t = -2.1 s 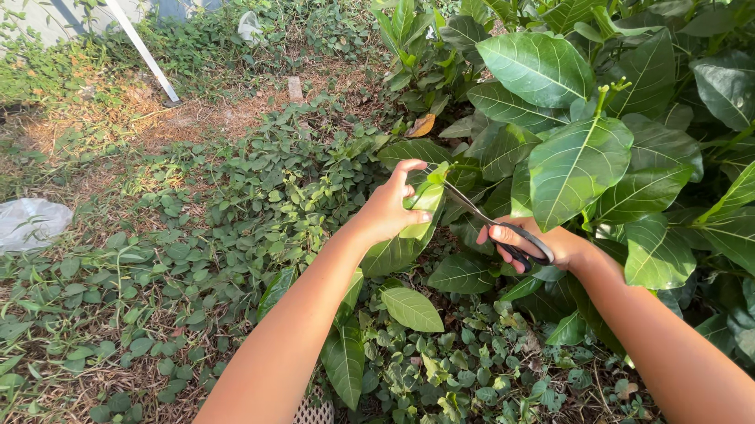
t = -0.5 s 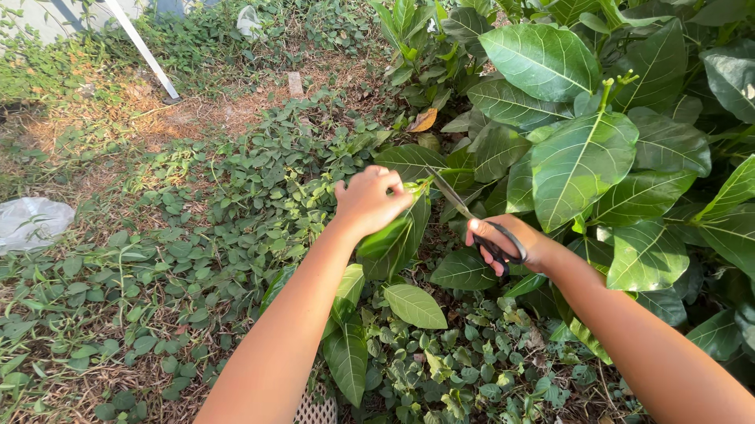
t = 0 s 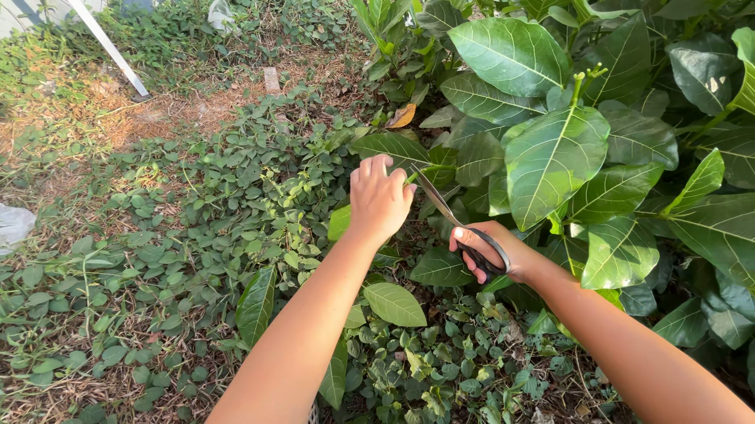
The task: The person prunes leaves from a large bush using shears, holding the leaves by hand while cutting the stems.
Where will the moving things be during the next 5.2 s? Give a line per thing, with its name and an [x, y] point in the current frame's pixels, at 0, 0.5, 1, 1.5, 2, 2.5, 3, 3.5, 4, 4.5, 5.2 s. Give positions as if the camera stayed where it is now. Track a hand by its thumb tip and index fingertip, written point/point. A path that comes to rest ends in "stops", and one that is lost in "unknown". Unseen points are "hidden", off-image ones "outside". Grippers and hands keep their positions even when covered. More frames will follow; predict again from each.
black-handled metal shears: [460, 226] [475, 220] [474, 229] [469, 231] [473, 232] [471, 231] [493, 224] [690, 140] [554, 174] [543, 224] [513, 223]
light green young leaf: [341, 223] [346, 320] [346, 320] [346, 320] [346, 320] [346, 320] hidden hidden hidden hidden hidden
large dark green veined leaf: [383, 247] [387, 249] [370, 244] [368, 244] [370, 244] [353, 261] [359, 307] stops
glossy green pointed leaf: hidden hidden hidden hidden hidden hidden hidden [540, 123] [418, 178] [416, 163] [415, 177]
left hand: [414, 183]/[400, 176] [399, 194]/[396, 204] [387, 208]/[370, 194] [387, 213]/[370, 196] [389, 214]/[372, 197] [366, 207]/[332, 185] [375, 131]/[358, 117] [527, 136]/[530, 133] [393, 190]/[396, 180] [385, 175]/[385, 172] [390, 189]/[389, 188]
right hand: [456, 228]/[455, 253] [474, 219]/[466, 243] [469, 238]/[474, 255] [461, 238]/[471, 255] [461, 245]/[472, 253] [461, 240]/[477, 255] [521, 251]/[483, 266] [654, 140]/[639, 151] [544, 179]/[529, 196] [557, 219]/[537, 259] [512, 219]/[504, 252]

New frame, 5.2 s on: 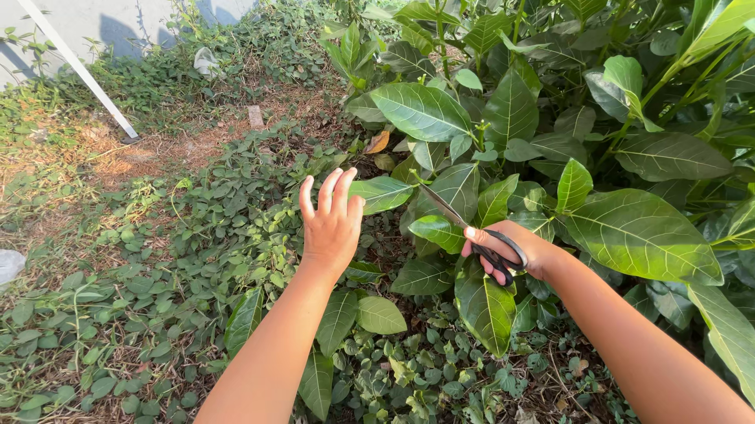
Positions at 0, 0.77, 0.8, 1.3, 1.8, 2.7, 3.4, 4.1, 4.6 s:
black-handled metal shears: [471, 231] [478, 224] [482, 224] [503, 220] [528, 212] [488, 229] [476, 236] [517, 259] [473, 256]
glossy green pointed leaf: [380, 194] [361, 198] [353, 199] [308, 297] stops
broad blue-green leaf: [446, 194] [446, 194] [446, 194] [446, 194] [491, 175] [399, 191] hidden hidden hidden
sprig with small bright leaf and long leaf: [438, 232] [438, 232] [438, 232] [438, 232] [438, 232] [438, 232] [438, 232] [412, 228] [406, 231]
left hand: [356, 207]/[354, 206] [347, 204]/[343, 204] [344, 203]/[339, 203] [406, 195]/[386, 179] [452, 195]/[437, 187] [373, 188]/[363, 185] [373, 171]/[347, 161] [399, 206]/[390, 190] [398, 208]/[389, 193]
right hand: [468, 227]/[467, 258] [473, 230]/[479, 253] [476, 226]/[481, 251] [499, 218]/[500, 248] [531, 209]/[518, 239] [481, 225]/[489, 255] [466, 229]/[467, 259] [525, 241]/[514, 289] [489, 234]/[466, 281]

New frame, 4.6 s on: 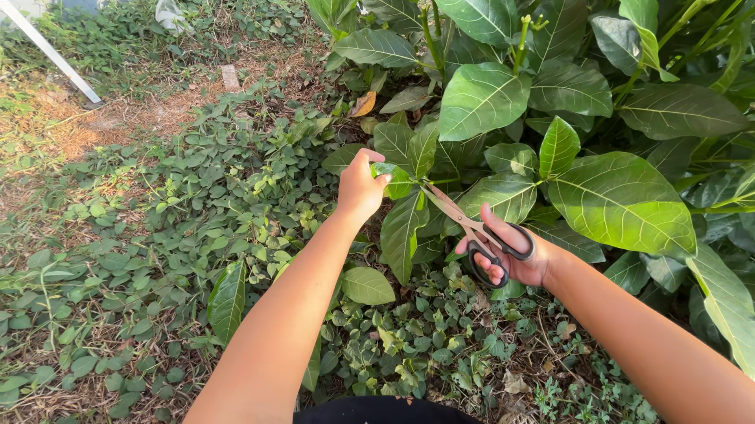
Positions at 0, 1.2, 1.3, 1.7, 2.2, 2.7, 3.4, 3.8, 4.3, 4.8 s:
black-handled metal shears: [470, 226] [452, 254] [451, 253] [454, 257] [468, 249] [463, 248] [464, 249] [462, 247] [489, 249] [522, 244]
sprig with small bright leaf and long leaf: [399, 200] [400, 243] [401, 240] [394, 242] [379, 238] [379, 234] [379, 234] [367, 239] [376, 288] [376, 288]
left hand: [389, 176]/[379, 160] [419, 218]/[393, 215] [415, 226]/[392, 219] [405, 224]/[397, 215] [399, 215]/[390, 206] [399, 214]/[391, 199] [401, 216]/[392, 205] [388, 221]/[374, 202] [396, 171]/[380, 163] [457, 133]/[461, 130]
right hand: [487, 202]/[461, 252] [449, 250]/[448, 281] [449, 248]/[447, 281] [456, 248]/[447, 283] [473, 238]/[464, 275] [455, 257]/[469, 274] [454, 262]/[470, 274] [459, 261]/[473, 273] [483, 258]/[496, 265] [514, 254]/[517, 259]

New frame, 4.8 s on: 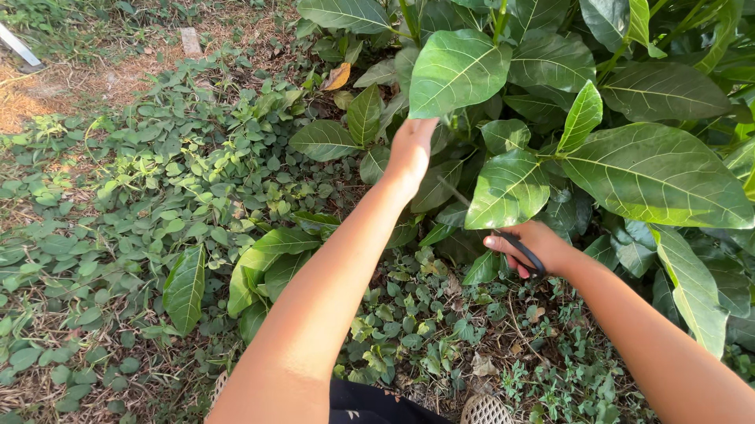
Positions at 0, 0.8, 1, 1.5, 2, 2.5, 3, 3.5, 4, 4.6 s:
black-handled metal shears: [495, 230] [451, 230] [445, 226] [449, 236] [448, 229] [433, 225] [431, 222] [435, 220] [432, 227] [710, 103]
oval green leaf with pale veins: hidden [368, 152] [369, 155] [371, 160] [363, 158] [363, 153] [364, 154] [352, 159] hidden hidden
left hand: [432, 113]/[436, 111] [372, 174]/[352, 164] [374, 176]/[352, 166] [372, 181]/[341, 168] [369, 177]/[334, 168] [371, 176]/[338, 168] [371, 176]/[339, 168] [365, 176]/[333, 167] [333, 133]/[312, 140] [579, 159]/[575, 144]
right hand: [487, 240]/[490, 245] [459, 224]/[445, 257] [447, 222]/[443, 253] [440, 247]/[455, 262] [450, 228]/[448, 257] [445, 209]/[421, 249] [439, 213]/[424, 247] [434, 216]/[430, 246] [432, 233]/[430, 254] [753, 82]/[656, 132]

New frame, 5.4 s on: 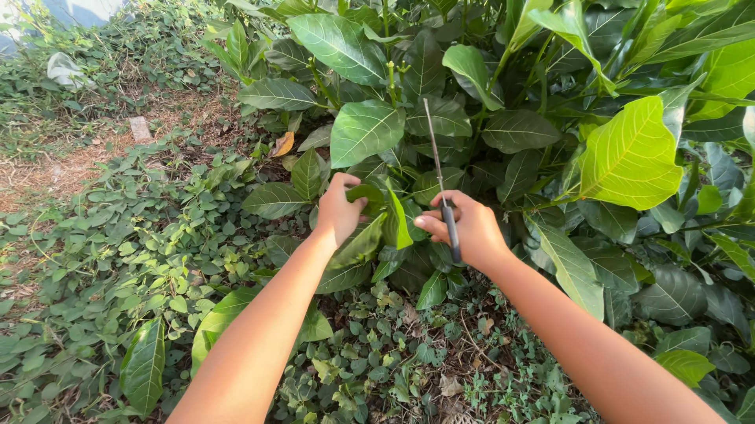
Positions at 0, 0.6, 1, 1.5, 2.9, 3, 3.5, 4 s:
black-handled metal shears: [444, 198] [419, 207] [468, 238] [432, 249] [422, 253] [423, 254] [424, 251] [427, 248]
sprig with one large and one small leaf: [377, 224] [376, 227] [344, 203] [353, 221] [348, 239] [352, 239] [355, 238] [349, 239]
left hand: [365, 201]/[358, 183] [384, 206]/[375, 206] [330, 183]/[324, 184] [353, 199]/[352, 207] [364, 213]/[353, 168] [375, 227]/[362, 179] [368, 221]/[357, 206] [359, 204]/[347, 203]
right hand: [419, 220]/[434, 205] [403, 225]/[407, 212] [452, 254]/[472, 248] [433, 232]/[423, 268] [413, 264]/[427, 277] [414, 264]/[426, 276] [416, 258]/[428, 277] [429, 238]/[429, 274]

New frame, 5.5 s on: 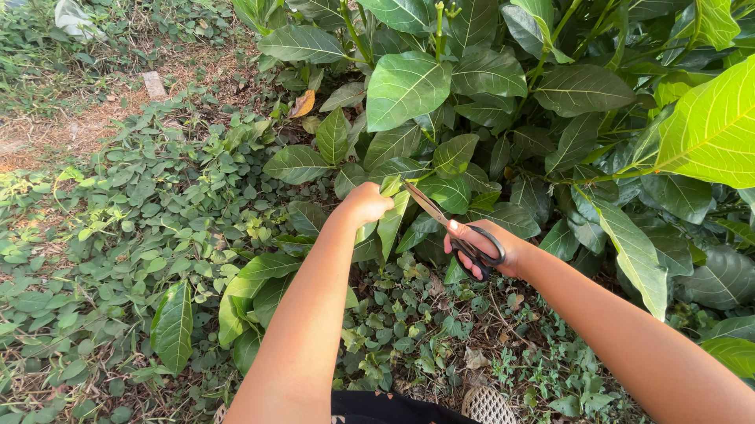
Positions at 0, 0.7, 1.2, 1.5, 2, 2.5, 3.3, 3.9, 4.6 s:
black-handled metal shears: [451, 227] [466, 218] [469, 214] [465, 214] [465, 213] [440, 211] [578, 134] [684, 112] [506, 97]
sprig with one large and one small leaf: [388, 212] [376, 203] [379, 201] [380, 201] [378, 202] [319, 277] hidden hidden hidden
broad pale green leaf: hidden hidden hidden hidden hidden hidden [526, 65] [603, 35] [388, 135]
left hand: [389, 205]/[381, 206] [381, 192]/[368, 191] [382, 185]/[372, 186] [386, 185]/[375, 186] [384, 185]/[372, 188] [347, 197]/[314, 186] [499, 94]/[499, 66] [566, 22]/outside [328, 160]/[306, 145]
right hand: [452, 220]/[450, 253] [464, 214]/[468, 245] [469, 210]/[475, 245] [463, 211]/[472, 240] [458, 220]/[475, 238] [438, 212]/[447, 237] [564, 149]/[544, 163] [650, 124]/[627, 132] [464, 123]/[485, 105]

